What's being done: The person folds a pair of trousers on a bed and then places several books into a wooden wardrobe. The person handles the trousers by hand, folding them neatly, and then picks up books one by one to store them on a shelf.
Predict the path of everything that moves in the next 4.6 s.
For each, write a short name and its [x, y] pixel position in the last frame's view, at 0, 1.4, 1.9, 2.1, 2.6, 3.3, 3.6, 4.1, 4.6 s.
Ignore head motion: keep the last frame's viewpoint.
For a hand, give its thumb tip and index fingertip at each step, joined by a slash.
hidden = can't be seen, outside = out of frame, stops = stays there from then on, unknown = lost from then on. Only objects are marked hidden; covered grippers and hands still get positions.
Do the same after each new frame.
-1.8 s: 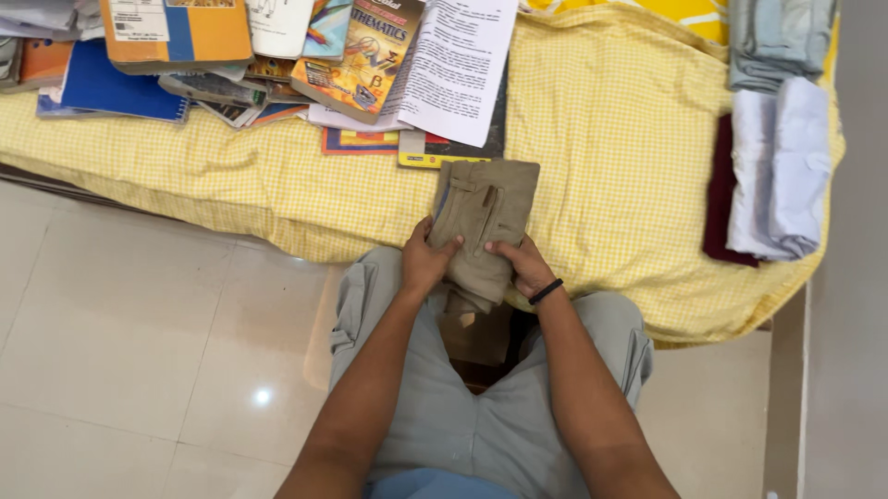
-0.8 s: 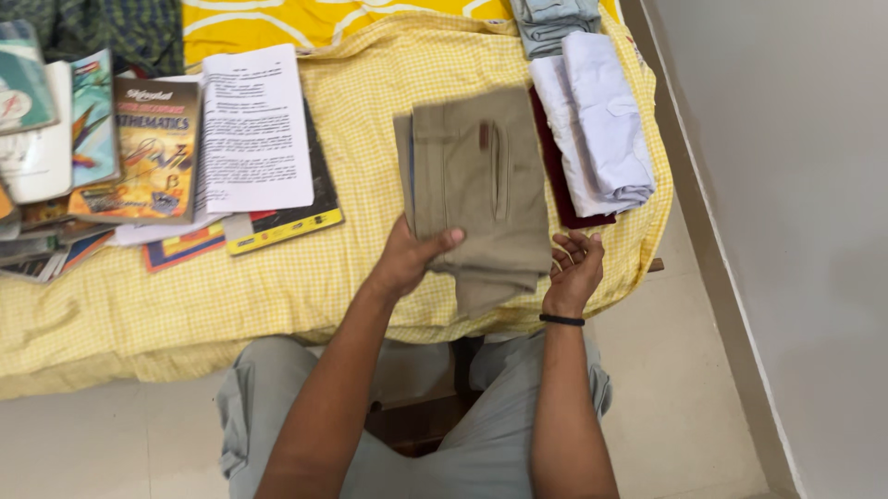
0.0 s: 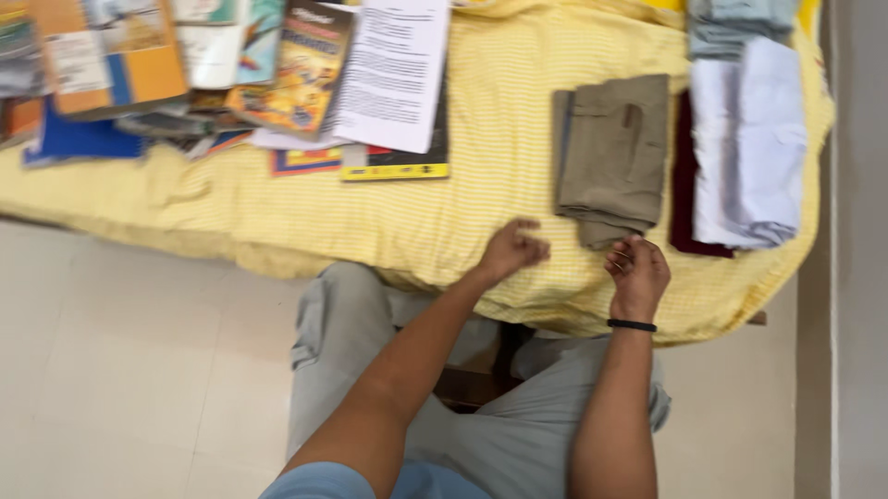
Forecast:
left hand: [542, 245]/[536, 225] [412, 327]/[412, 314] [424, 297]/[426, 291] [423, 303]/[426, 295] [253, 278]/[266, 273] outside outside outside [46, 153]/[67, 155]
right hand: [636, 239]/[629, 242] [400, 300]/[406, 293] [427, 284]/[429, 285] [427, 287]/[426, 290] [324, 246]/[320, 260] outside outside outside [26, 79]/[35, 86]

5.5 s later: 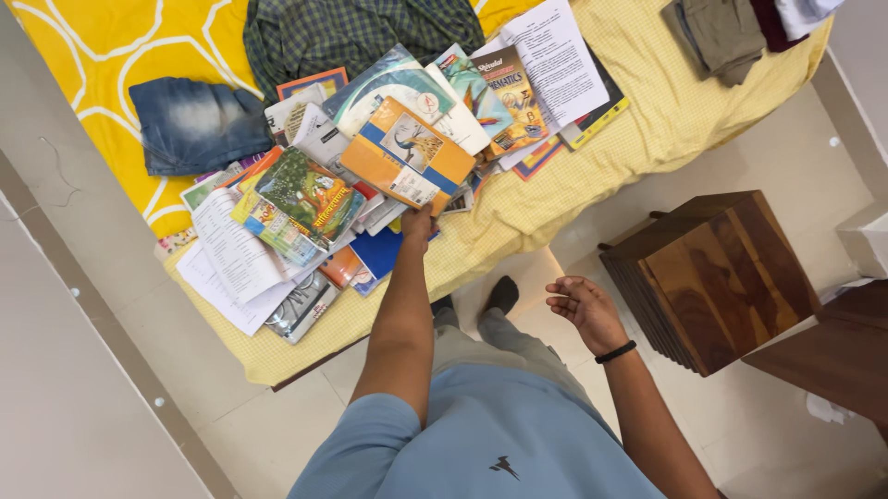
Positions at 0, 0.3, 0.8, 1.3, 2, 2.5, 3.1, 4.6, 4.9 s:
orange peacock notebook: [407, 155] [449, 173] [630, 268] [625, 343] outside outside outside outside outside
left hand: [431, 197]/[431, 203] [469, 193]/[457, 193] [538, 250]/[536, 236] [553, 294]/[554, 285] outside outside outside outside outside
right hand: [571, 282]/[562, 284] [611, 272]/[598, 275] [657, 296]/[651, 271] [645, 381]/[646, 356] outside outside outside outside outside

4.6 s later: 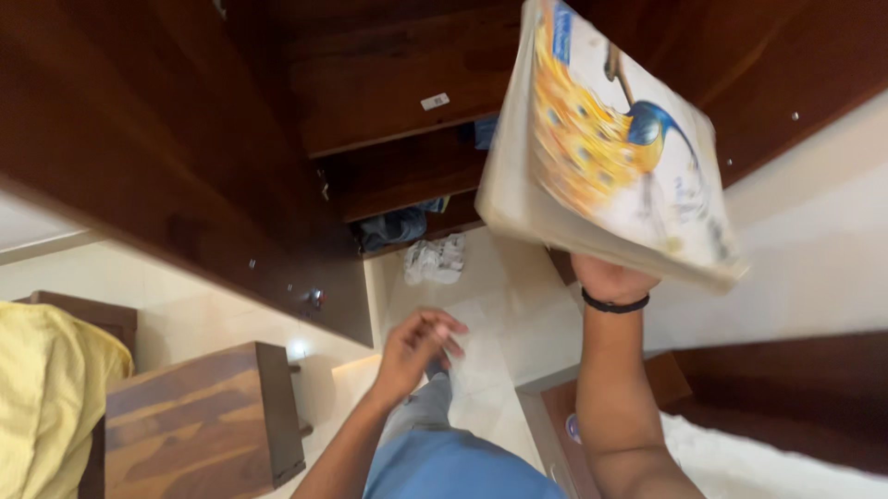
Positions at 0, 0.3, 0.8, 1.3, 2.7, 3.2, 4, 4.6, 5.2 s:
orange peacock notebook: [617, 146] [572, 163] [506, 142] outside [343, 68] [319, 57] [320, 56] [320, 56] hidden
left hand: [442, 327]/[452, 323] [452, 173]/[468, 163] [459, 146]/[452, 120] [455, 103]/[454, 100] [360, 132]/[356, 128] [346, 117]/[334, 112] [439, 186]/[432, 185] [425, 332]/[419, 334] [380, 474]/[374, 477]
right hand: [654, 200]/[619, 159] [604, 176]/[574, 155] [543, 146]/[517, 139] outside [385, 98]/[381, 78] [365, 89]/[360, 72] [420, 157]/[414, 152] [406, 310]/[409, 315] [364, 473]/[369, 474]

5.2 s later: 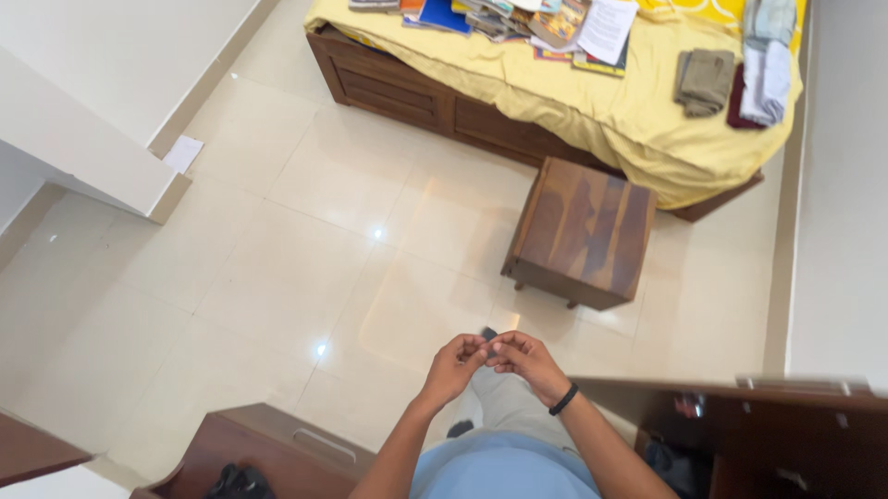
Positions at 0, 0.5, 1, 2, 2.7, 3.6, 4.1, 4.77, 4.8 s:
left hand: [483, 350]/[482, 342] [461, 221]/[461, 226] [434, 137]/[438, 153] outside/[457, 13] outside/[499, 8] outside outside outside outside
right hand: [497, 342]/[491, 343] [478, 207]/[473, 217] [441, 129]/[444, 142] outside outside outside outside outside outside

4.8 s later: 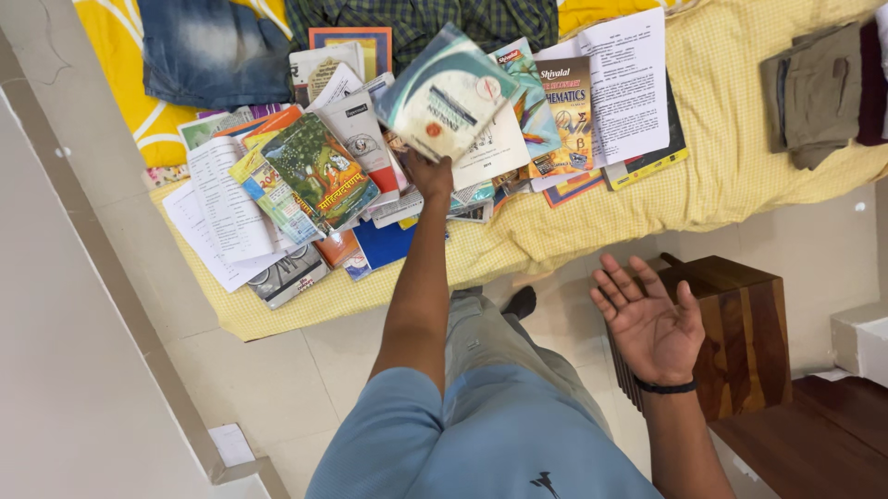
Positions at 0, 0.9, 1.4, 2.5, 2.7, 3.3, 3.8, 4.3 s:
English Language book: [448, 94] [654, 278] outside outside outside outside outside outside
left hand: [448, 154]/[419, 143] [574, 219]/[577, 205] outside outside outside outside outside outside
right hand: [685, 282]/[631, 261] [736, 342]/[699, 303] outside outside outside outside outside outside

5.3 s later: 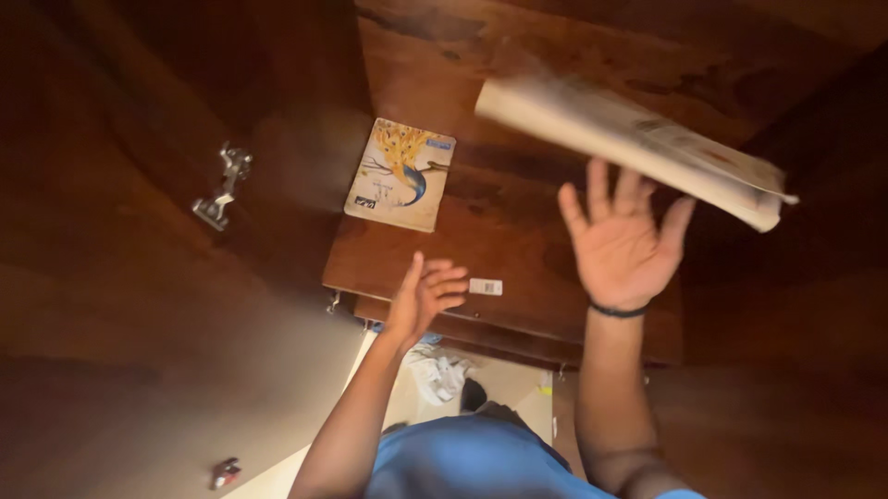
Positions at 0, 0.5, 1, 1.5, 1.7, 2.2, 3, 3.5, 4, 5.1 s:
English Language book: [631, 146] [481, 213] [409, 182] [412, 182] [407, 182] [405, 175] [405, 175] [405, 175] hidden hidden
left hand: [414, 254]/[447, 262] [454, 256]/[447, 242] [394, 220]/[383, 214] [403, 242]/[382, 229] [404, 246]/[379, 226] [413, 268]/[395, 252] [371, 437]/[365, 428] outside outside outside
right hand: [688, 206]/[648, 190] [577, 230]/[540, 235] [473, 211]/[455, 213] [456, 212]/[454, 208] [453, 207]/[452, 202] [455, 214]/[449, 213] [397, 363]/[395, 371] outside outside outside

